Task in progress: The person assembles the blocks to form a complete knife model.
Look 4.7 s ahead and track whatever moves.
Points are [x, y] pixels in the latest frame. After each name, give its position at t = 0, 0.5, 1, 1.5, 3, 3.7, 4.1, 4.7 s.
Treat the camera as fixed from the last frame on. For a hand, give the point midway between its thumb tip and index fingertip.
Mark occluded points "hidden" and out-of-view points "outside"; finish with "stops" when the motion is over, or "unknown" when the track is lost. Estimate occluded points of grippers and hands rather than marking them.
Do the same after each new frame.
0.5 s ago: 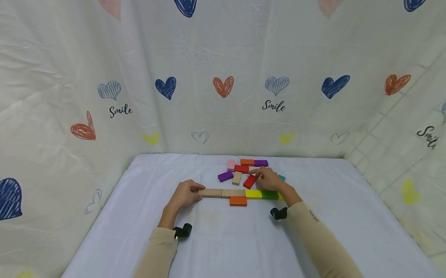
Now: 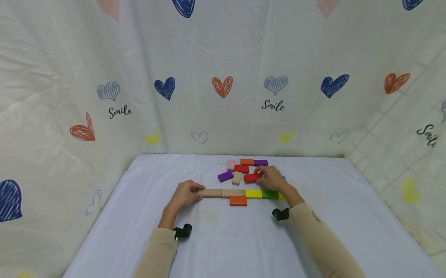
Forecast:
red rectangular block: [252, 178] [257, 175] [261, 191] [259, 202] [256, 201] stops
right hand: [261, 178] [268, 177] [272, 193] [268, 202] [267, 203] [266, 203] [265, 197] [259, 175]

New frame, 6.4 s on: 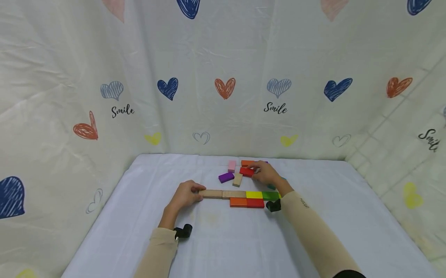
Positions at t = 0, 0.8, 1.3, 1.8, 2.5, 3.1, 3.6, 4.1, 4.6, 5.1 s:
red rectangular block: [247, 172] [262, 179] [272, 197] [275, 204] stops
right hand: [256, 173] [271, 181] [282, 198] [284, 205] [285, 206] [283, 204] [285, 199] [291, 180] stops

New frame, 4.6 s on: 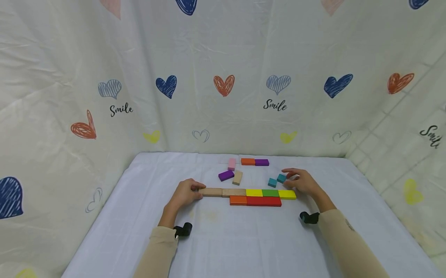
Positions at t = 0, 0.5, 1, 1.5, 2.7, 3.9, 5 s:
small teal block: [282, 178] [285, 179] [291, 182] [296, 192] [287, 203] stops
right hand: [289, 178] [291, 179] [298, 182] [302, 192] [294, 204] [294, 204] [272, 179]

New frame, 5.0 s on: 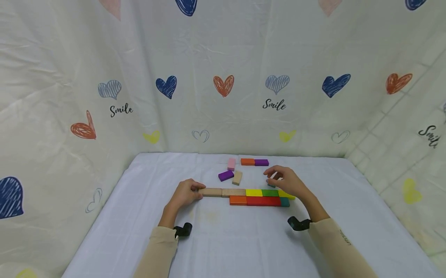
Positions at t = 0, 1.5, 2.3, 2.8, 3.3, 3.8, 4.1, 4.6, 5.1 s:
short plain wooden block: [237, 178] [238, 182] [247, 180] [248, 196] [241, 207] stops
right hand: [272, 179] [246, 181] [255, 182] [256, 198] [249, 208] stops

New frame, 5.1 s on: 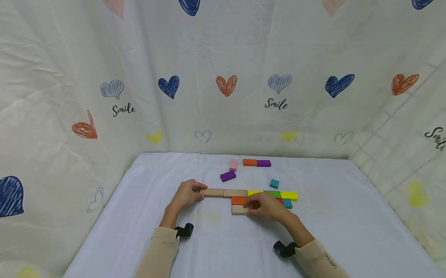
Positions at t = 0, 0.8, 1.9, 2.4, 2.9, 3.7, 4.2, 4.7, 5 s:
purple rectangular block: [228, 176] [228, 176] [228, 176] [229, 178] [236, 177] [260, 202] [260, 210] stops
right hand: [251, 211] [250, 211] [237, 176] [237, 178] [244, 179] [268, 204] [267, 212] stops

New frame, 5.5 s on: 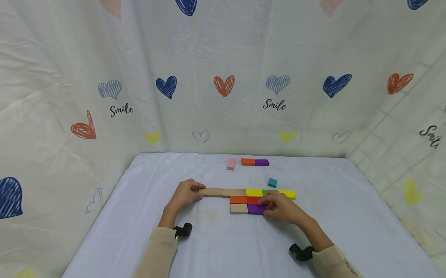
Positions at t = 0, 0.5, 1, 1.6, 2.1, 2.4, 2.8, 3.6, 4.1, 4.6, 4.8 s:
purple rectangular block: [262, 163] [262, 163] [262, 163] [262, 163] [262, 164] [264, 165] [268, 165] [277, 197] [277, 210] stops
right hand: [266, 211] [272, 188] [273, 171] [272, 163] [271, 163] [272, 166] [275, 167] [284, 199] [286, 211] stops

